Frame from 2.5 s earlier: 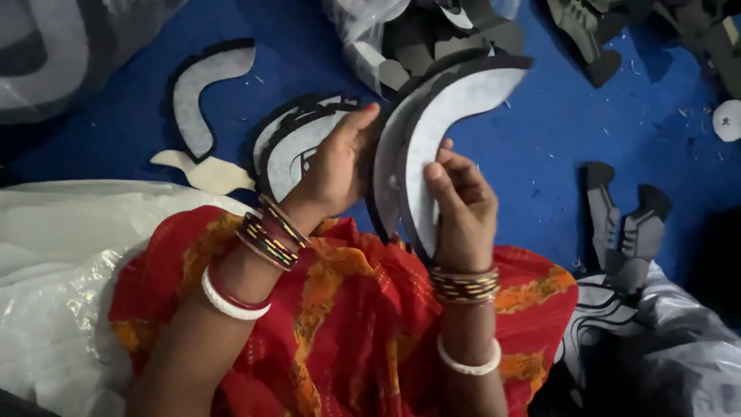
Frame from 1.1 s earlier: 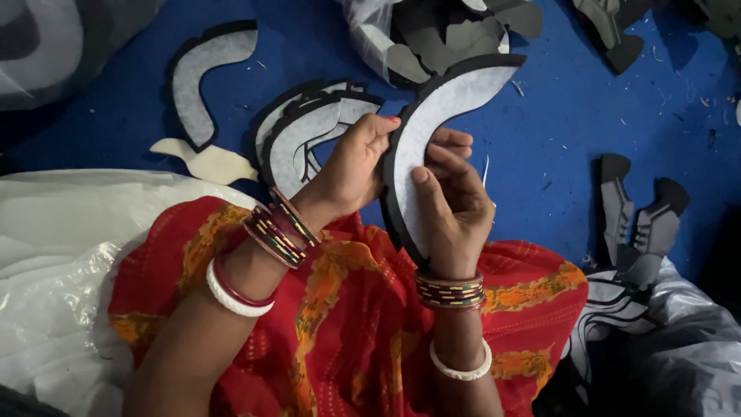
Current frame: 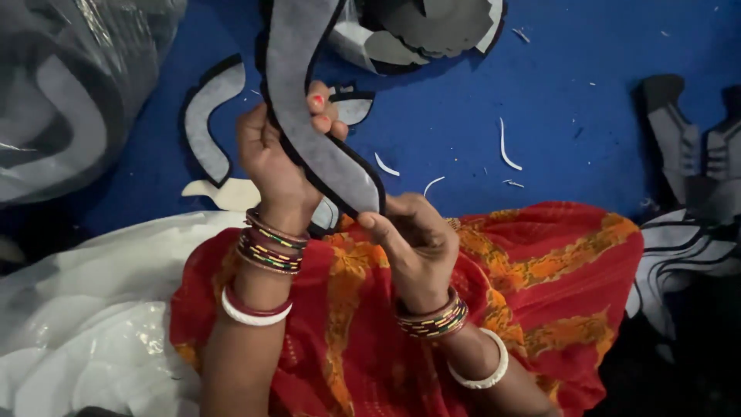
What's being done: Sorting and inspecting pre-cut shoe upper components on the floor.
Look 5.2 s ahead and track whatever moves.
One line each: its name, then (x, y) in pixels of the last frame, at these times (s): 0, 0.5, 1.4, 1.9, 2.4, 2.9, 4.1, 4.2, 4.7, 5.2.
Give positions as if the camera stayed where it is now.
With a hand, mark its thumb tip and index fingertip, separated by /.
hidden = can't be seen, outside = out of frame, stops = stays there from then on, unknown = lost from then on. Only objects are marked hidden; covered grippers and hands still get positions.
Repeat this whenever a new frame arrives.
curved grey shoe piece with black edge: (291, 104) (265, 101) (322, 101) (338, 109) (365, 173) (464, 215) (468, 134) (404, 88) (251, 189) (251, 189)
curved grey shoe piece with black edge: hidden (262, 86) hidden hidden hidden hidden (383, 161) (415, 168) (373, 188) (334, 171)
left hand: (260, 102)/(305, 92) (271, 111)/(300, 88) (294, 124)/(350, 112) (316, 132)/(375, 82) (352, 183)/(427, 167) (447, 262)/(490, 222) (381, 166)/(384, 152) (405, 171)/(413, 162) (368, 189)/(383, 198) (316, 159)/(356, 158)
right hand: (369, 217)/(379, 209) (377, 232)/(388, 227) (406, 196)/(398, 202) (396, 201)/(391, 205) (471, 162)/(462, 140) (532, 189)/(504, 154) (588, 147)/(597, 145) (546, 95)/(564, 80) (414, 105)/(423, 81) (455, 100)/(432, 64)

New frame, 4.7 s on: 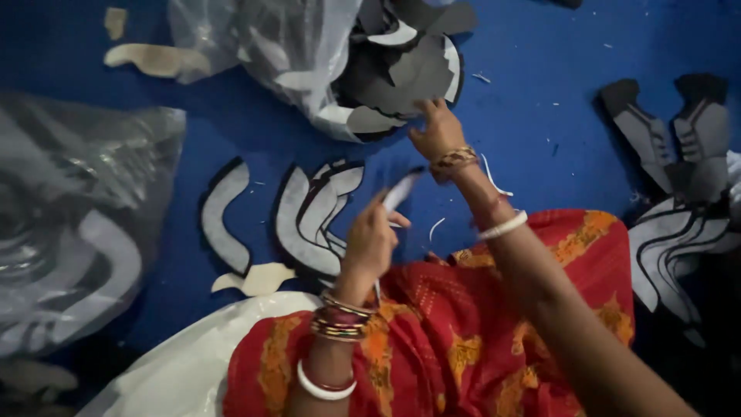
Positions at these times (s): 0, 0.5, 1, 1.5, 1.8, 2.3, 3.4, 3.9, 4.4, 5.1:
curved grey shoe piece with black edge: (388, 208) (352, 199) (340, 168) (396, 135) (405, 123) (421, 125) (412, 146) (374, 157) (337, 162) (335, 197)
curved grey shoe piece with black edge: hidden hidden (412, 120) (412, 120) (412, 120) (412, 120) (412, 120) (412, 120) (422, 119) (379, 160)
left hand: (384, 209)/(399, 215) (335, 192)/(367, 185) (318, 178)/(364, 175) (368, 150)/(408, 143) (376, 142)/(402, 152) (393, 142)/(421, 138) (391, 149)/(432, 134) (350, 162)/(396, 141) (316, 170)/(350, 146) (316, 183)/(366, 156)
right hand: (406, 132)/(409, 111) (440, 120)/(413, 96) (420, 240)/(421, 237) (404, 275)/(394, 266) (427, 294)/(410, 284) (396, 278)/(381, 267) (399, 251)/(393, 245) (418, 244)/(414, 241) (415, 149)/(434, 139) (379, 218)/(378, 187)

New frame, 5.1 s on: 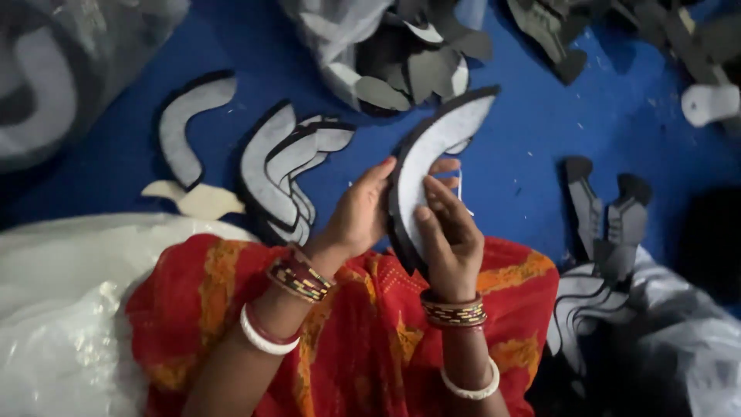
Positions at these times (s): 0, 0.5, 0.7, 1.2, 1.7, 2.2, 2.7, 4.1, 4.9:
curved grey shoe piece with black edge: (421, 156) (416, 165) (414, 164) (417, 169) (401, 149) (345, 129) stops
left hand: (388, 152)/(442, 148) (379, 159)/(433, 155) (381, 160)/(435, 161) (391, 163)/(442, 177) (372, 155)/(417, 163) (346, 130)/(389, 119) (354, 133)/(391, 130) (353, 137)/(390, 126) (357, 141)/(393, 133)
right hand: (419, 211)/(429, 181) (417, 216)/(426, 186) (415, 217)/(424, 187) (415, 215)/(424, 184) (401, 217)/(419, 188) (417, 228)/(421, 218) (425, 227)/(422, 226) (421, 228)/(440, 199) (432, 227)/(452, 209)

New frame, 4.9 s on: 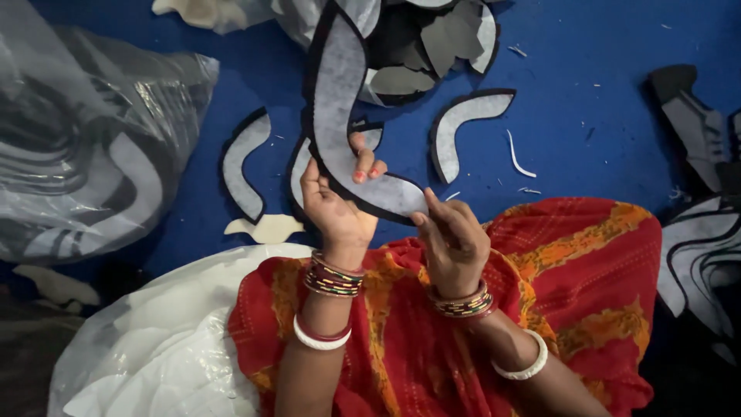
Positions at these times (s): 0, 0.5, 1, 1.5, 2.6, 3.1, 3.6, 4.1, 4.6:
curved grey shoe piece with black edge: hidden hidden hidden hidden (409, 152) (434, 176) (428, 205) (444, 185) (448, 162)
curved grey shoe piece with black edge: (332, 137) (339, 148) (515, 190) (515, 198) (666, 186) (524, 216) (455, 192) (468, 211) (460, 108)
left hand: (314, 155)/(342, 138) (309, 170)/(348, 136) (476, 244)/(503, 200) (503, 244)/(525, 201) (383, 161)/(419, 152) (406, 167)/(452, 166) (432, 175)/(478, 185) (410, 181)/(438, 173) (426, 169)/(428, 149)
right hand: (415, 216)/(427, 193) (441, 181)/(437, 166) (593, 160)/(523, 109) (576, 162)/(540, 133) (734, 200)/outside (624, 172)/(627, 171) (542, 162)/(548, 162) (569, 163)/(580, 158) (470, 217)/(480, 192)

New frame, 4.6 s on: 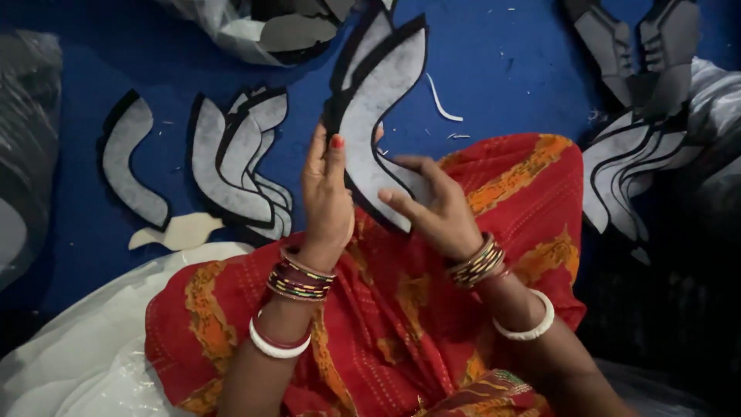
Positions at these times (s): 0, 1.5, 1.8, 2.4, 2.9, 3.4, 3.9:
curved grey shoe piece with black edge: (360, 125) (372, 121) (367, 121) (336, 116) (272, 111) (269, 110) (275, 106)
left hand: (335, 138)/(336, 111) (330, 135)/(384, 111) (331, 134)/(387, 115) (308, 132)/(359, 113) (242, 123)/(276, 89) (244, 124)/(273, 95) (248, 122)/(279, 95)
right hand: (396, 185)/(402, 154) (409, 169)/(409, 158) (405, 173)/(400, 153) (384, 179)/(397, 154) (369, 198)/(370, 182) (368, 206)/(378, 201) (367, 209)/(380, 203)

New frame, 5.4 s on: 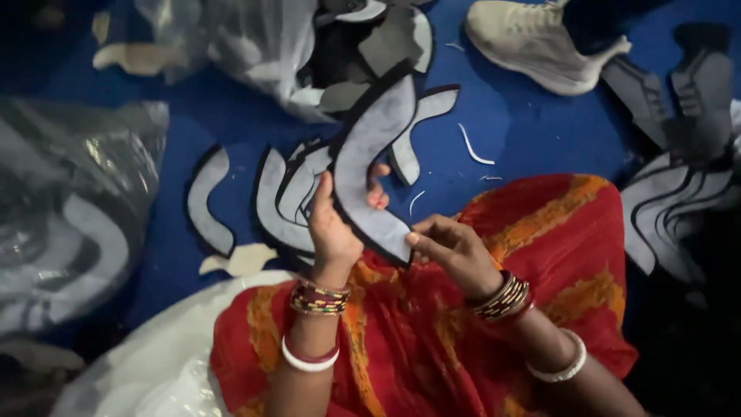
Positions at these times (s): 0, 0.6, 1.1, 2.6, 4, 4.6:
curved grey shoe piece with black edge: (353, 164) (395, 183) (407, 189) (402, 187) (395, 195) (394, 186)
left hand: (324, 171)/(368, 156) (358, 181)/(397, 177) (381, 178)/(427, 181) (373, 172)/(407, 188) (386, 179)/(416, 199) (379, 175)/(408, 182)
right hand: (417, 235)/(411, 233) (475, 140)/(461, 135) (479, 145)/(472, 146) (488, 164)/(471, 158) (472, 170)/(459, 171) (478, 162)/(466, 159)

